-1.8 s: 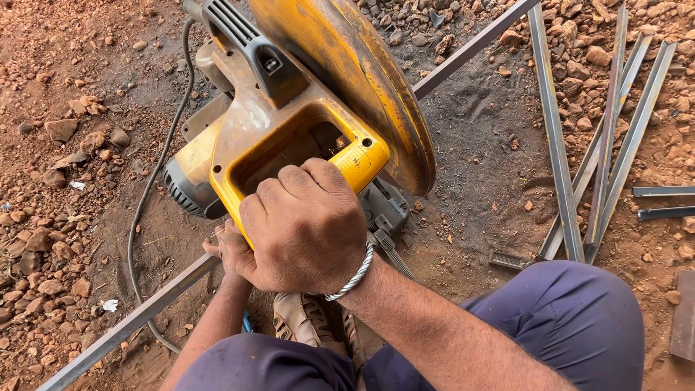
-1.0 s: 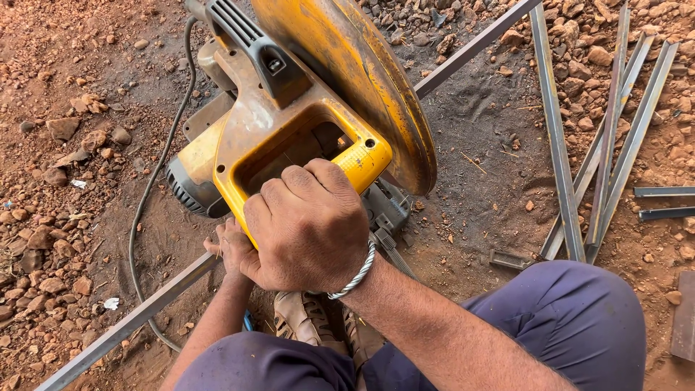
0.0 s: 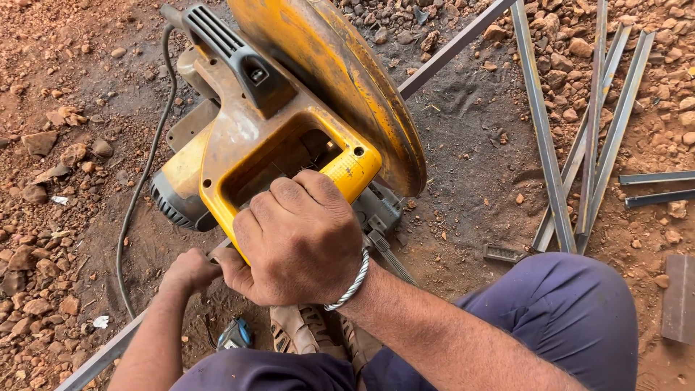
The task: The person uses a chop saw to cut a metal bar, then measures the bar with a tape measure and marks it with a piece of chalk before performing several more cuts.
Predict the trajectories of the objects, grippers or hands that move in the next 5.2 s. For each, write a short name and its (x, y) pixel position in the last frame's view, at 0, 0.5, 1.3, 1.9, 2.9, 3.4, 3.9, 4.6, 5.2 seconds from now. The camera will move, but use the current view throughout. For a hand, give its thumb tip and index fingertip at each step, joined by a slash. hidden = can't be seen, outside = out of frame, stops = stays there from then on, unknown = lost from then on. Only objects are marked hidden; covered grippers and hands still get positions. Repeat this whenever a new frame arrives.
yellow chop saw: (299, 111) (299, 110) (296, 111) (296, 114) (296, 118) (254, 93) (227, 33) (247, 45) (247, 45)
long metal bar: (179, 285) (183, 283) (183, 283) (182, 283) (178, 288) (180, 288) (177, 285) (206, 292) (202, 278)
short metal bar piece: (462, 39) (462, 39) (462, 39) (462, 39) (462, 39) (462, 39) (462, 39) (380, 144) (510, 120)
left hand: (223, 266)/(206, 273) (227, 261)/(208, 267) (227, 259)/(211, 264) (228, 260)/(212, 264) (230, 263)/(211, 265) (233, 265)/(214, 263) (225, 267)/(214, 264) (111, 370)/(91, 374) (209, 285)/(193, 291)
right hand: (225, 245)/(261, 235) (225, 244)/(265, 233) (223, 242)/(263, 236) (224, 246)/(263, 235) (232, 250)/(265, 235) (150, 242)/(190, 166) (165, 51)/(171, 10) (395, 93)/(396, 106) (471, 163)/(491, 155)

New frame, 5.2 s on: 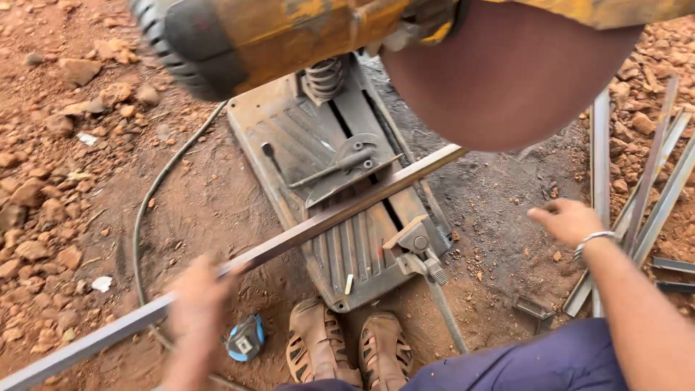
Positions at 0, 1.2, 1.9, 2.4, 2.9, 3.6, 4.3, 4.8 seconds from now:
long metal bar: (244, 263) (288, 248) stops
blue tape measure: (245, 339) (249, 338) (293, 315) (285, 323) (283, 298) (252, 257) (256, 253) (244, 258)
white chalk piece: (349, 283) hidden hidden hidden hidden hidden hidden (458, 192)
left hand: (241, 270)/(220, 271) (257, 310)/(227, 290) (297, 323)/(294, 287) (291, 340)/(294, 288) (295, 307)/(297, 276) (262, 263)/(256, 234) (264, 260)/(263, 230) (250, 264)/(245, 247)
right hand: (528, 213)/(546, 210) (350, 307)/(347, 300) (308, 314)/(306, 308) (404, 272)/(399, 271) (434, 224)/(433, 236) (482, 116)/(479, 119) (476, 110)/(473, 114) (453, 189)/(447, 179)

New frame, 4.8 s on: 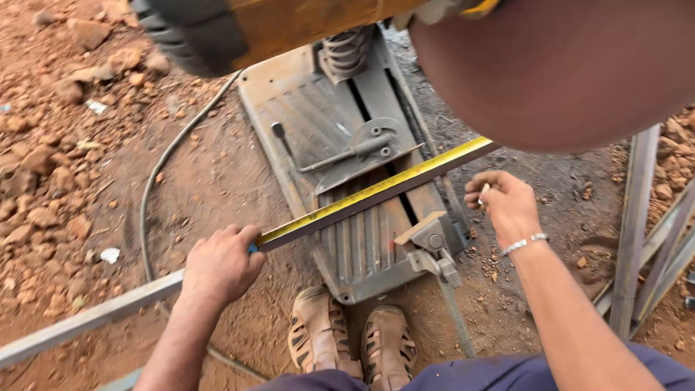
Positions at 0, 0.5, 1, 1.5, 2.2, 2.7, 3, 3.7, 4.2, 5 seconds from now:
white chalk piece: (483, 194) (358, 248) (328, 249) (356, 231) (375, 201) (375, 200) (376, 200) stops
left hand: (257, 254)/(253, 235) (241, 249)/(241, 248) (243, 249)/(239, 255) (247, 251)/(242, 253) (253, 248)/(244, 250) stops
right hand: (479, 191)/(473, 179) (355, 249)/(360, 240) (330, 251)/(329, 241) (359, 230)/(358, 222) (381, 204)/(384, 196) (382, 201)/(387, 197) (383, 201)/(388, 199) stops

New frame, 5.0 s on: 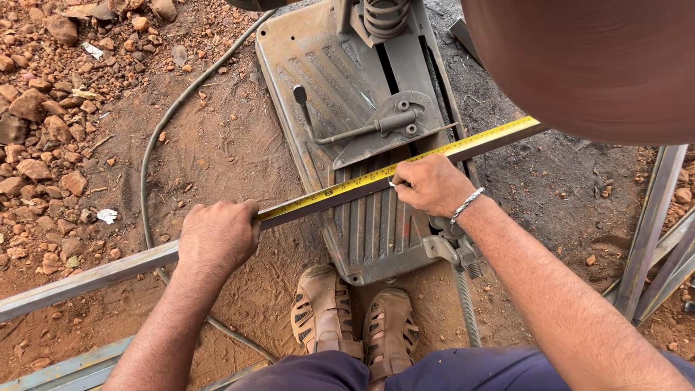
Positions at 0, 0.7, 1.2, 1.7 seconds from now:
blue tape measure: (252, 219) (275, 297) (301, 305) hidden
white chalk piece: (394, 185) (597, 157) (335, 305) (387, 263)
left hand: (257, 222)/(247, 224) (279, 314)/(288, 286) (321, 292)/(310, 294) (282, 279)/(275, 264)
right hand: (397, 185)/(403, 184) (589, 164)/(591, 158) (344, 301)/(341, 295) (411, 318)/(407, 295)

